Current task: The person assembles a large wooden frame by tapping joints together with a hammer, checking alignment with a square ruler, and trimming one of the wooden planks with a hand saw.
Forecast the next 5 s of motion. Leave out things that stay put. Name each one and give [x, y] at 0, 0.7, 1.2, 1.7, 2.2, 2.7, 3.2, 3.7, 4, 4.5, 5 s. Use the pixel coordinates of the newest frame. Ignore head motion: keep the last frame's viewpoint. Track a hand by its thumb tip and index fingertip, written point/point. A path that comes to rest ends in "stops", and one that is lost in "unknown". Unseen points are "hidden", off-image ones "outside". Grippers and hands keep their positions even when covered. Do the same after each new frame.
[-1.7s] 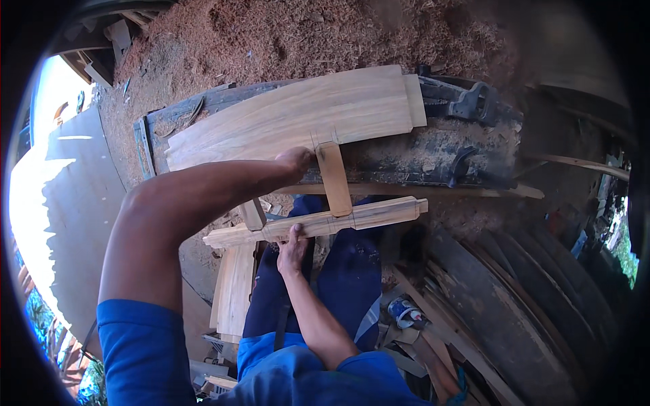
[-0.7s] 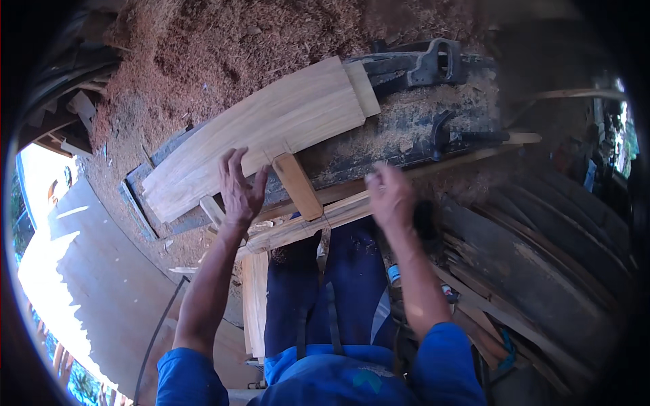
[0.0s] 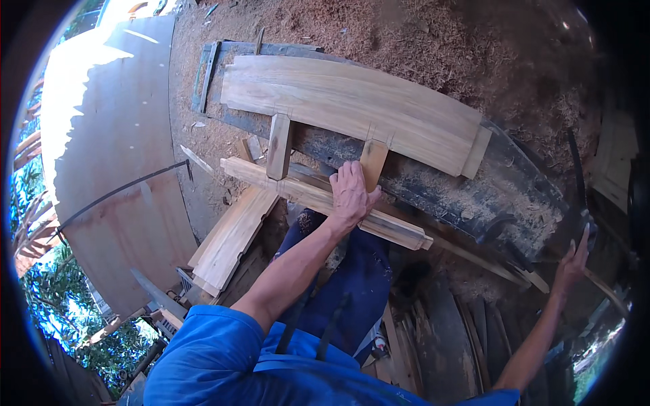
hand saw: [579, 208] [370, 309] [308, 297] [306, 258] [310, 238] [315, 218] [311, 228] [316, 224] [314, 226] [315, 230] [357, 286]
wooden frame assembly: [340, 140] [327, 137] [339, 139] [343, 145] [340, 154] stops
left hand: [379, 190]/[360, 168] [309, 91]/[296, 64] [368, 98]/[363, 70] [376, 102]/[367, 82] [376, 107]/[368, 86] [376, 107]/[368, 87] [378, 105]/[370, 85] [374, 104]/[365, 81] [374, 110]/[364, 78] [378, 114]/[369, 83] [370, 118]/[369, 81]
right hand: [574, 243]/[586, 227] [359, 351]/[380, 339] [288, 346]/[304, 332] [280, 311]/[305, 292] [284, 293]/[314, 272] [295, 271]/[323, 247] [286, 281]/[320, 252] [291, 278]/[327, 248] [286, 281]/[321, 251] [283, 291]/[320, 259] [320, 322]/[347, 314]

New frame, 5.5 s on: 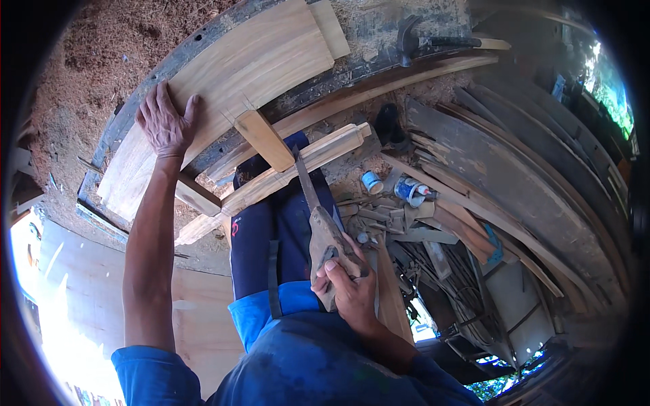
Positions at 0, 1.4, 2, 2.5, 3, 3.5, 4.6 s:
hand saw: [321, 218] [253, 253] [234, 258] [226, 239] [229, 250] [221, 228] [231, 253]
left hand: [196, 95]/[164, 79] [169, 129]/[134, 108] [173, 128]/[144, 110] stops
right hand: [329, 264]/[338, 236] [277, 288]/[277, 284] [247, 290]/[252, 268] [238, 269]/[243, 248] [233, 276]/[240, 254] [225, 257]/[231, 237] [232, 279]/[239, 254]

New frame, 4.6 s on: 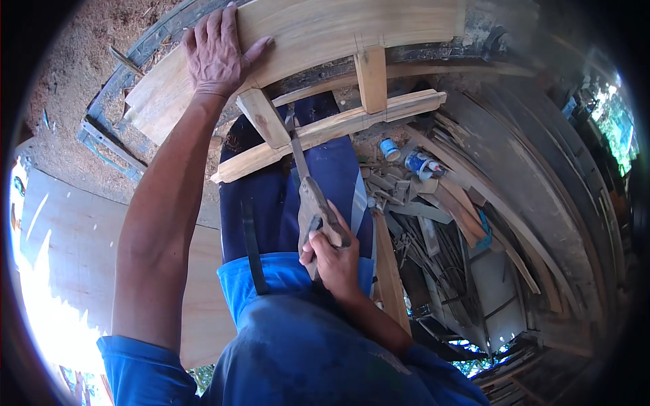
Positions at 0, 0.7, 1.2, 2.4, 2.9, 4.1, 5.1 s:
hand saw: [309, 190] [304, 170] [307, 181] [317, 199] [331, 235] hidden hidden
left hand: [266, 40]/[232, 4] [267, 41]/[231, 4] [266, 41]/[230, 7] [272, 36]/[236, 5] [263, 36]/[232, 11] [274, 39]/[239, 1] [259, 50]/[219, 22]
right hand: [309, 220]/[315, 192] [307, 208]/[310, 181] [309, 209]/[312, 181] [332, 248]/[332, 246] [339, 291]/[338, 260] [224, 119]/[214, 84] [241, 96]/[243, 52]

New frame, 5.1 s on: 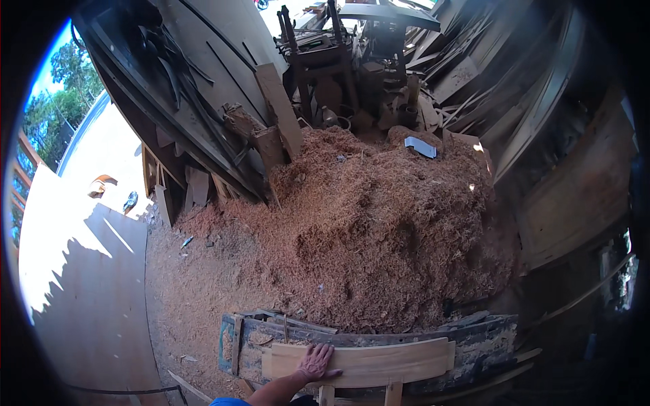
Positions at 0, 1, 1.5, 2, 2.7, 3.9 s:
hand saw: hidden outside outside outside outside [452, 355]
left hand: [340, 371]/[330, 346] [345, 369]/[336, 344] [347, 369]/[339, 345] [346, 374]/[337, 346] [342, 373]/[332, 344] [376, 357]/[365, 338]
right hand: [324, 386]/[335, 369] outside outside outside outside [487, 372]/[489, 363]

